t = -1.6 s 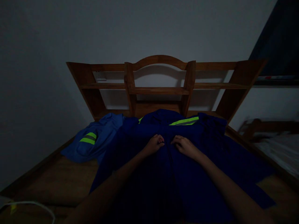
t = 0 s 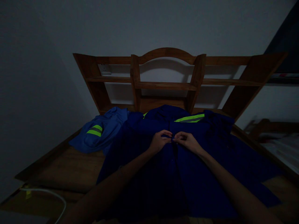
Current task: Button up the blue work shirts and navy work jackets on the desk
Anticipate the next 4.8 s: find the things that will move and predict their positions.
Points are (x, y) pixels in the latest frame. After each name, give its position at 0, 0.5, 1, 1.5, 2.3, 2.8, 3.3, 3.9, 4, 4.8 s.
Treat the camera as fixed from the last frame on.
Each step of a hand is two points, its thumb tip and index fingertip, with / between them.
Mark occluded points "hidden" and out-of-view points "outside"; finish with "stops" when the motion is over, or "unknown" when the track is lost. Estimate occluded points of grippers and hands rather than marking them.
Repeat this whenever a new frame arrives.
left hand: (172, 139)/(172, 134) (171, 136)/(171, 143) stops

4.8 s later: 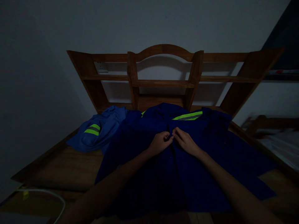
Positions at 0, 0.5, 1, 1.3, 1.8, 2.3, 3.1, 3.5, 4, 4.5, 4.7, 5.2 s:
navy work jacket with reflective stripes: (172, 154) (172, 153) (172, 152) (172, 152) (174, 153) (172, 150) stops
left hand: (172, 138)/(170, 140) (172, 136)/(171, 135) (169, 134)/(168, 135) (169, 133)/(167, 133) (172, 156)/(171, 150) (171, 153)/(169, 151) (173, 137)/(171, 135) (172, 138)/(173, 136) (172, 138)/(173, 136) (174, 138)/(172, 137) (172, 137)/(170, 137) (171, 138)/(168, 137)
right hand: (175, 134)/(174, 136) (175, 132)/(174, 134) (177, 138)/(174, 138) (188, 155)/(180, 152) (182, 156)/(179, 157) (181, 145)/(174, 139) (179, 136)/(175, 134) (178, 137)/(176, 136) (176, 138)/(176, 136) (175, 139)/(175, 136) (174, 140)/(174, 137) (174, 141)/(173, 138)

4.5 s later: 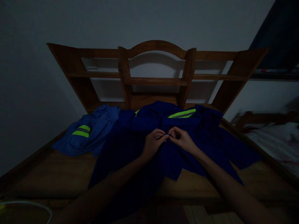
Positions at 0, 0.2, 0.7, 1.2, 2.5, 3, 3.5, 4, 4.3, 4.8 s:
left hand: (168, 137)/(166, 135) (167, 136)/(165, 135) (166, 136)/(163, 135) (165, 137)/(163, 136) (170, 139)/(167, 135) (169, 137)/(165, 137) (171, 139)/(166, 136) (176, 159)/(174, 144) (176, 158)/(173, 149) (172, 145)/(170, 144)
right hand: (169, 137)/(169, 135) (169, 138)/(169, 135) (168, 140)/(167, 137) (168, 140)/(168, 137) (171, 134)/(170, 138) (171, 135)/(171, 137) (177, 137)/(177, 138) (180, 131)/(182, 128) (182, 144)/(181, 144) (180, 144)/(178, 142)

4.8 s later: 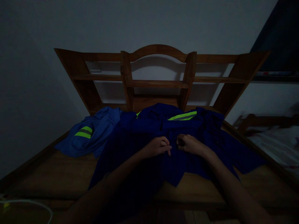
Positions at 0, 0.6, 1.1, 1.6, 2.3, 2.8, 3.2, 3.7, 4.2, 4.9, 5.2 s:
left hand: (172, 148)/(170, 147) (176, 150)/(174, 149) (174, 148)/(173, 149) (172, 148)/(172, 148) (171, 142)/(169, 144) (170, 144)/(168, 145) (170, 148)/(167, 144) (172, 145)/(169, 141) (172, 147)/(170, 144) (169, 144)/(168, 141) (170, 144)/(168, 141)
right hand: (180, 147)/(178, 145) (180, 133)/(179, 132) (180, 143)/(174, 144) (176, 147)/(176, 146) (172, 145)/(173, 143) (170, 147)/(171, 145) (173, 150)/(172, 147) (172, 141)/(172, 141) stops

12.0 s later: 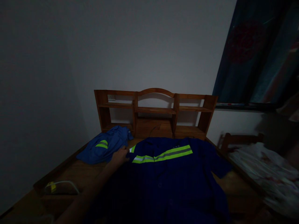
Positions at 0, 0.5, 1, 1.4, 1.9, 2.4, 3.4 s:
navy work jacket with reflective stripes: (166, 180) (165, 179) (157, 167) (155, 148) (153, 162) (153, 163) (155, 156)
left hand: (130, 158)/(130, 153) (129, 162)/(126, 153) (112, 144)/(114, 138) (121, 113)/(121, 117) (130, 130)/(130, 129) (152, 132)/(151, 134) (145, 134)/(147, 138)

